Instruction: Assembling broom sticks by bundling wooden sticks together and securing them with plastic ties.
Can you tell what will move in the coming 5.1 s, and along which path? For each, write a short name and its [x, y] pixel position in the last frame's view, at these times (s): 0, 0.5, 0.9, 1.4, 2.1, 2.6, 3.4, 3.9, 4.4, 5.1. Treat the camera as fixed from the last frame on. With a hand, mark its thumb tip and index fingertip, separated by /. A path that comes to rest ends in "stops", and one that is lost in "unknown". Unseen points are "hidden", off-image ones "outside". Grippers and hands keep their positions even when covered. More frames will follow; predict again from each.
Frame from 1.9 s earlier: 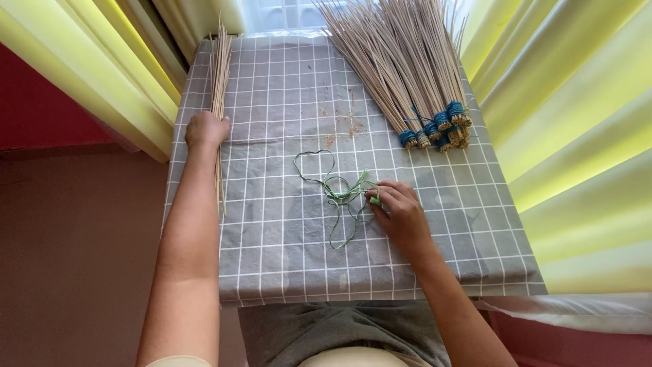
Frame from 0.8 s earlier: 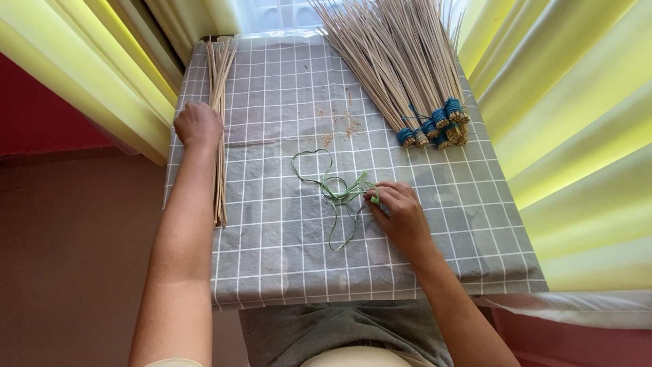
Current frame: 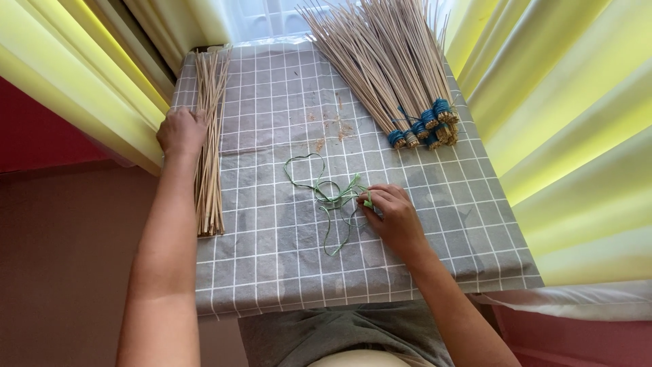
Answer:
left hand: [203, 114]/[192, 123] [218, 143]/[195, 144] [209, 136]/[203, 138] [221, 127]/[191, 133] [201, 125]/[193, 129] [205, 122]/[196, 132] [222, 131]/[200, 117] [221, 127]/[197, 119] [274, 151]/[284, 132] [321, 173]/[315, 175]
right hand: [362, 204]/[358, 198] [364, 204]/[359, 198] [364, 204]/[359, 198] [364, 204]/[359, 199] [364, 205]/[359, 199] [364, 204]/[359, 199] [365, 204]/[361, 199] [366, 202]/[361, 197] [362, 206]/[355, 181] [371, 190]/[356, 181]

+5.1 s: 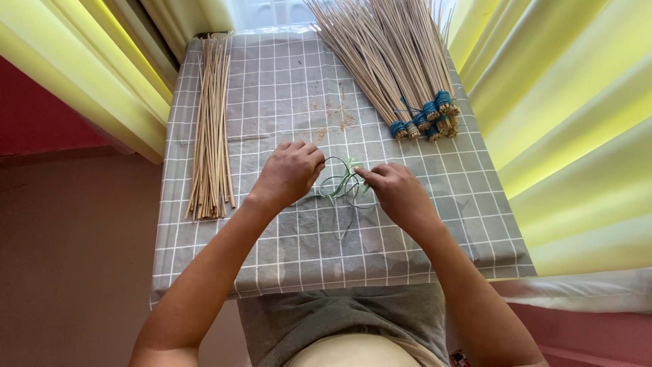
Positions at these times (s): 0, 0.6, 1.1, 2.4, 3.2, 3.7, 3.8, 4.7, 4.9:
green plastic tie: [340, 186] [342, 189] [346, 188] [337, 186] [346, 189] [346, 195] [348, 218] stops
bundle of wooden sticks: hidden hidden [421, 51] [414, 53] [450, 62] [429, 73] [414, 77] [320, 86] [322, 87]
blue plastic tie: hidden hidden hidden hidden [444, 163] [423, 185] [411, 192] [342, 206] [337, 203]
left hand: [322, 163]/[316, 166] [310, 179]/[310, 169] [320, 204]/[322, 190] [387, 165]/[392, 163] [335, 208]/[341, 210] [336, 209]/[352, 207] [343, 195]/[359, 189] [344, 112]/[344, 133] [345, 115]/[342, 121]
right hand: [371, 182]/[357, 172] [416, 180]/[386, 159] [426, 96]/[429, 95] [398, 89]/[412, 89] [462, 112]/[450, 112] [442, 135]/[423, 142] [427, 144]/[405, 149] [352, 199]/[340, 191] [347, 200]/[335, 193]

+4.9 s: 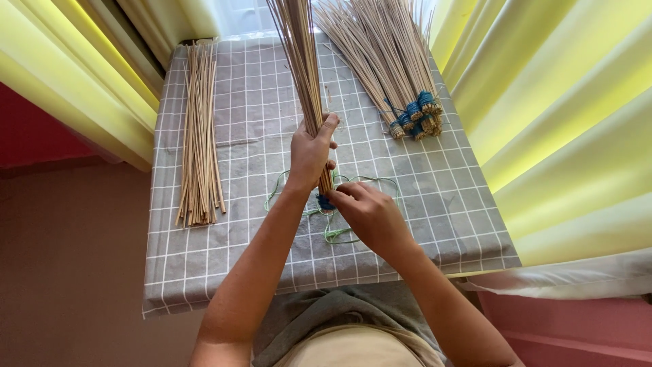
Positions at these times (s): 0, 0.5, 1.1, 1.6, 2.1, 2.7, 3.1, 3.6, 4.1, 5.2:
bundle of wooden sticks: [308, 87] [297, 88] [206, 104] [179, 104] [203, 95] [232, 92] [300, 109] [323, 109] [341, 102] [398, 94]
blue plastic tie: [326, 201] [325, 194] [356, 162] [375, 167] [373, 172] [409, 188] stops
left hand: [333, 114]/[330, 120] [320, 105]/[325, 116] [266, 108]/[284, 110] [254, 107]/[273, 112] [302, 122]/[319, 127] [278, 111]/[294, 124] [322, 129]/[337, 148] [295, 130]/[351, 139] [337, 155]/[347, 166] [309, 106]/[326, 93]
right hand: [336, 197]/[324, 192] [341, 190]/[339, 188] [381, 165]/[382, 166] [409, 157]/[402, 155] [345, 178]/[352, 151] [393, 209]/[397, 164] [361, 190]/[342, 189] [342, 185]/[338, 196] [358, 177]/[354, 189] [392, 155]/[388, 165]

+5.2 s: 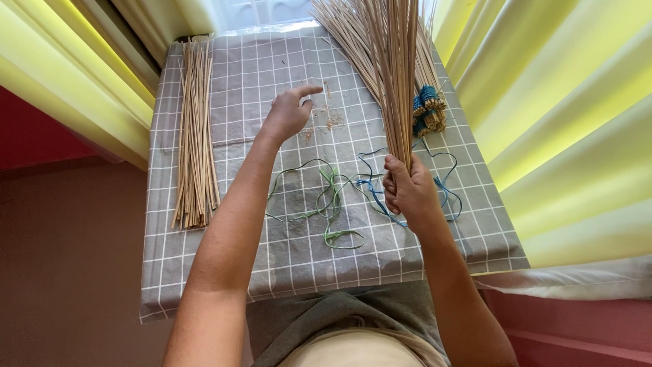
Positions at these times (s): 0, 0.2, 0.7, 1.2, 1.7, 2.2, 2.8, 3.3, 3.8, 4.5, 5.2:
bundle of wooden sticks: [397, 92] [392, 93] [343, 103] [245, 109] [194, 127] [197, 128] hidden hidden hidden hidden hidden
left hand: [307, 105]/[325, 91] [319, 98]/[333, 87] [371, 115]/[365, 135] [262, 133]/[244, 148] [205, 136]/[183, 138] [209, 136]/[184, 132] [213, 122]/[174, 124] [216, 139]/[188, 116] [209, 139]/[188, 113] [222, 136]/[188, 111] [214, 144]/[211, 121]
right hand: [392, 155]/[388, 166] [387, 154]/[383, 165] [349, 184]/[349, 194] [303, 211]/[304, 197] [303, 222]/[298, 213] [304, 222]/[296, 215] [306, 225]/[297, 219] [303, 227]/[294, 220] [311, 222]/[303, 214] [408, 72]/[435, 73] [429, 63]/[449, 57]

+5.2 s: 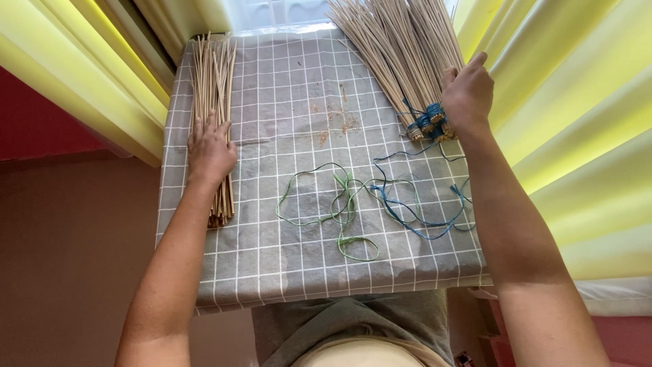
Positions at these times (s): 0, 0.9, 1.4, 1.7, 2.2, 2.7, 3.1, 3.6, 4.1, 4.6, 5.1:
bunch of loose wooden sticks: [212, 131] [226, 156] stops
bundle of wooden sticks: [440, 51] [324, 103] [313, 112] [321, 115] [324, 115] [332, 116] [317, 112] [249, 102] [259, 104] [195, 101] [189, 121]
blue plastic tie: hidden [371, 230] [336, 244] [336, 248] [333, 245] [333, 248] [337, 239] [359, 202] [356, 219] [352, 194] [354, 194]
left hand: [230, 143]/[228, 120] [335, 118]/[358, 110] [327, 122]/[326, 141] [333, 129]/[332, 146] [334, 126]/[331, 142] [341, 128]/[337, 145] [327, 123]/[326, 141] [293, 115]/[293, 133] [314, 127]/[313, 136] [255, 112]/[261, 135] [245, 123]/[258, 145]
right hand: [453, 70]/[473, 65] [373, 185]/[351, 188] [354, 237]/[342, 230] [350, 242]/[342, 237] [350, 244]/[344, 240] [347, 244]/[343, 244] [352, 240]/[351, 233] [372, 213]/[361, 213] [358, 201]/[352, 193] [390, 199]/[385, 195] [376, 196]/[377, 155]

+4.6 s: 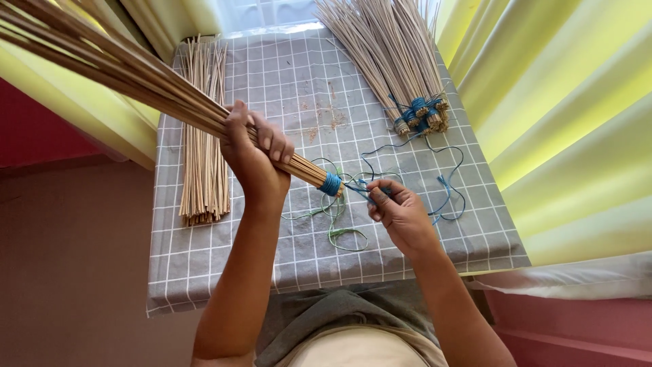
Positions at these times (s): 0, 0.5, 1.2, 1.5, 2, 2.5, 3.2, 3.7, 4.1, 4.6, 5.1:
bunch of loose wooden sticks: [204, 143] [204, 143] [204, 143] [204, 143] [204, 143] [204, 143] [196, 132] [197, 131] [200, 131] stops
bundle of wooden sticks: [178, 97] [174, 116] [201, 103] [196, 110] [261, 127] [201, 124] hidden hidden hidden hidden hidden
blue plastic tie: [338, 186] [338, 183] [348, 188] [364, 196] [426, 200] [419, 207] [412, 215] [409, 216] [407, 216] stops
left hand: [238, 107]/[245, 129] [228, 118]/[242, 138] [278, 126]/[286, 140] [254, 116]/[261, 128] [278, 148]/[272, 166] [204, 137]/[195, 144] [232, 139]/[189, 129] [233, 143]/[192, 128] [233, 142]/[191, 128] [225, 143]/[191, 128] [239, 134]/[192, 126]
right hand: [375, 189]/[370, 185] [358, 184]/[358, 145] [332, 196]/[330, 156] [353, 201]/[350, 178] [430, 168]/[418, 155] [423, 183]/[409, 171] [417, 191]/[401, 181] [413, 192]/[398, 185] [411, 193]/[395, 187] [407, 196]/[393, 189] [404, 195]/[392, 187]

